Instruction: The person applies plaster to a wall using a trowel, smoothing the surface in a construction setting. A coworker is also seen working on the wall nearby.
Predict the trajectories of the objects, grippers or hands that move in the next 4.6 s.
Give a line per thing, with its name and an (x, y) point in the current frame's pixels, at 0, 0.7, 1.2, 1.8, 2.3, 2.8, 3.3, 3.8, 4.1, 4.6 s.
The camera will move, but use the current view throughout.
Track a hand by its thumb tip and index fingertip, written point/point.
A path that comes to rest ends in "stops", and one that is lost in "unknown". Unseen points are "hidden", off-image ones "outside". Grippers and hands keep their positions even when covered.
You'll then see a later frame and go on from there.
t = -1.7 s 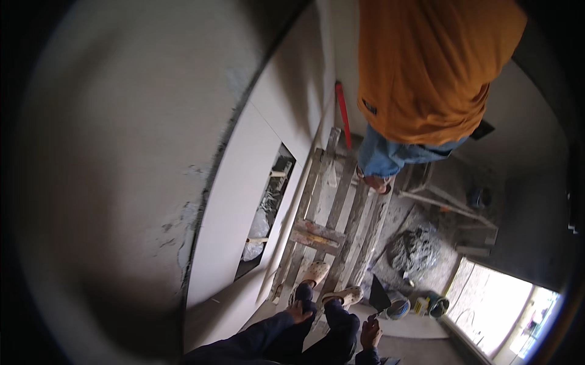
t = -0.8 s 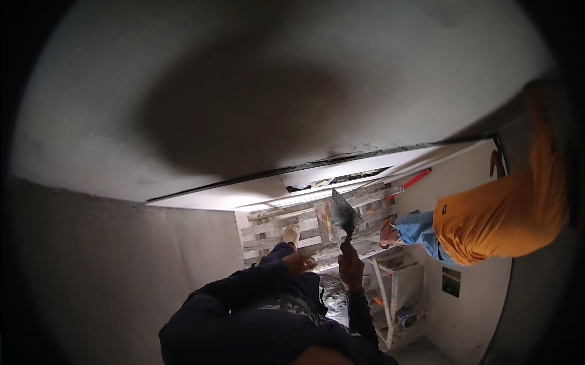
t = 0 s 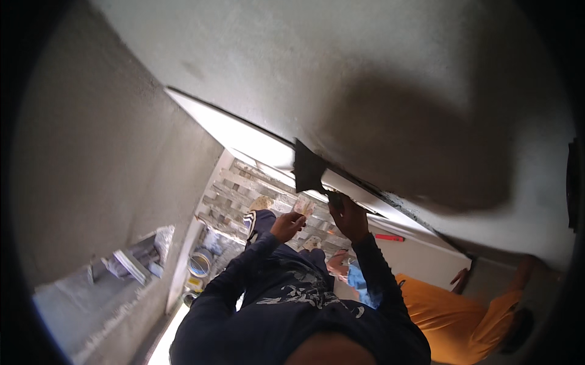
pointed trowel with orange handle: (310, 173) (305, 164) (299, 164) (291, 159) (302, 165) (300, 167) (296, 165) (293, 164) (302, 159) (319, 149)
left hand: (304, 218)/(303, 220) (339, 176)/(353, 180) (333, 176)/(349, 175) (332, 162)/(344, 169) (345, 170)/(354, 180) (342, 172)/(350, 181) (337, 175)/(344, 181) (342, 172)/(346, 176) (348, 170)/(347, 173) (296, 236)/(276, 235)
right hand: (331, 205)/(337, 199) (338, 180)/(348, 176) (353, 194)/(348, 176) (351, 188)/(345, 168) (362, 200)/(359, 183) (359, 199)/(354, 180) (354, 200)/(349, 180) (352, 199)/(348, 178) (353, 193)/(351, 175) (359, 179)/(368, 175)

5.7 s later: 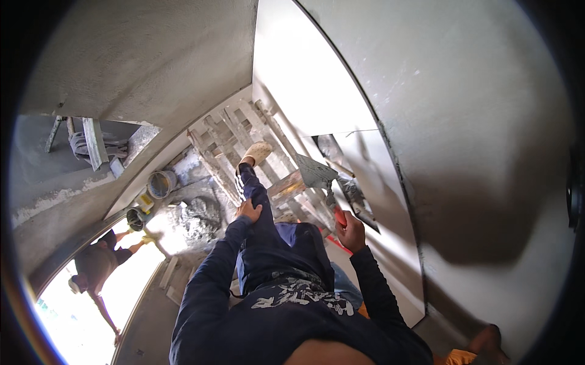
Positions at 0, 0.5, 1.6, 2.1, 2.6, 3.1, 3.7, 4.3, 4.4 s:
pointed trowel with orange handle: (318, 175) (316, 202) (286, 147) (267, 128) (287, 142) (286, 132) (292, 164) (295, 180) (295, 180)
rectangular plastering float: (287, 187) (287, 187) (244, 149) (243, 136) (238, 117) (233, 119) (237, 114) (250, 122) (245, 122)
left hand: (261, 206)/(250, 198) (290, 199)/(286, 193) (238, 171)/(240, 166) (239, 166)/(241, 159) (235, 151)/(236, 144) (233, 151)/(233, 146) (247, 137)/(242, 136) (252, 148)/(251, 141) (253, 147)/(252, 139)
right hand: (338, 221)/(341, 215) (319, 227)/(322, 227) (307, 175)/(303, 186) (296, 148)/(296, 163) (310, 165)/(309, 181) (292, 170)/(294, 161) (290, 195)/(295, 184) (293, 207)/(297, 198) (291, 205)/(296, 197)

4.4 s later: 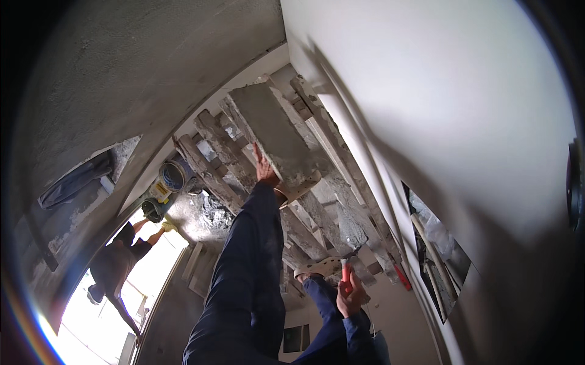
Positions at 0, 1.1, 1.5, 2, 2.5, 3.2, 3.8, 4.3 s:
pointed trowel with orange handle: (351, 234) (375, 309) outside hidden hidden hidden hidden hidden
left hand: (281, 162)/(280, 145) (240, 269)/(245, 270) outside unknown
right hand: (341, 282)/(350, 267) (364, 354)/(370, 343) outside unknown

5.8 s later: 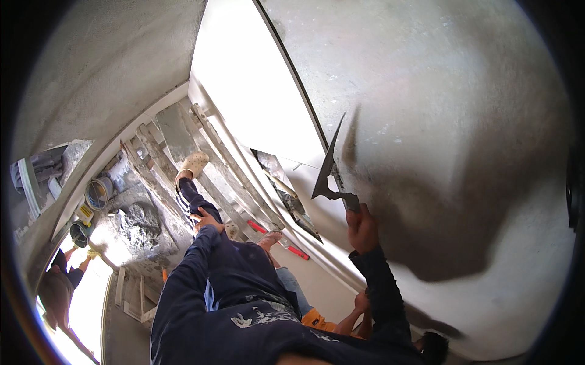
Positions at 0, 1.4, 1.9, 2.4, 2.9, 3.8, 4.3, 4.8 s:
pointed trowel with orange handle: (324, 173) (287, 215) (287, 186) (278, 212) (271, 232) (292, 255) (303, 264) (319, 260)
left hand: (223, 226)/(196, 206) (213, 221)/(190, 201) (184, 206)/(175, 196) (182, 186)/(175, 180) (184, 177)/(181, 169) (255, 272)/(247, 263) (276, 277)/(265, 273) (297, 283)/(287, 279)
right hand: (347, 212)/(355, 215) (312, 254)/(319, 248) (283, 235)/(287, 232) (271, 249)/(274, 249) (259, 259)/(251, 260) (267, 282)/(262, 277) (276, 291)/(280, 284) (313, 262)/(315, 261)

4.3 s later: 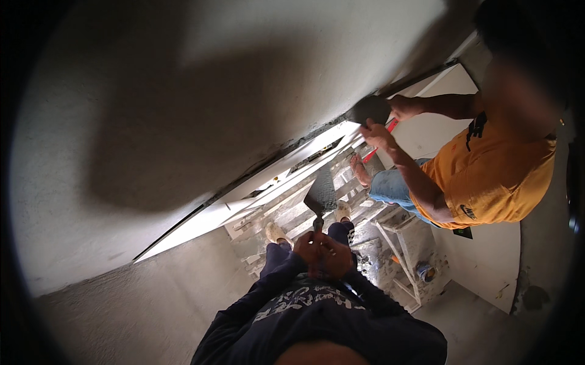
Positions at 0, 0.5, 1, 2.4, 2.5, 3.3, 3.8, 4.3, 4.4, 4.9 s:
pointed trowel with orange handle: (321, 199) (301, 199) (288, 178) (283, 163) (284, 162) (283, 158) (295, 153) (293, 157) (285, 161) (294, 157)
left hand: (321, 233)/(321, 236) (296, 243)/(298, 244) (255, 242)/(260, 209) (264, 214)/(255, 220) (268, 217)/(261, 217) (255, 210)/(252, 217) (262, 208)/(256, 214) (263, 213)/(257, 218) (263, 214)/(259, 220) (275, 196)/(266, 209)
right hand: (325, 244)/(327, 233) (304, 202)/(317, 189) (298, 180)/(308, 167) (287, 172)/(295, 165) (286, 171)/(294, 165) (288, 166)/(293, 161) (298, 161)/(302, 156) (296, 164)/(300, 160) (294, 167)/(298, 163) (298, 164)/(301, 159)

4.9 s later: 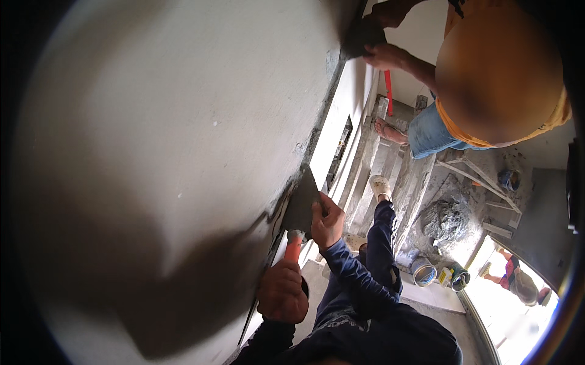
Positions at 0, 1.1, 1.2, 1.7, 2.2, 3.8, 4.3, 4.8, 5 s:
pointed trowel with orange handle: (301, 206) (297, 214) (300, 208) (298, 201) (300, 201) (311, 159) (316, 168) (315, 153) (317, 150)
left hand: (295, 281)/(298, 290) (283, 295)/(286, 302) (286, 296)/(288, 304) (284, 288)/(285, 296) (287, 281)/(286, 288) (298, 237)/(305, 242) (326, 257)/(322, 256) (313, 234)/(313, 240) (313, 228)/(315, 234)
right hand: (316, 199)/(316, 190) (313, 205)/(315, 195) (314, 204)/(315, 195) (312, 197)/(314, 188) (316, 188)/(317, 180) (325, 159)/(328, 154) (327, 165)/(329, 155) (328, 154)/(330, 149) (329, 150)/(331, 145)

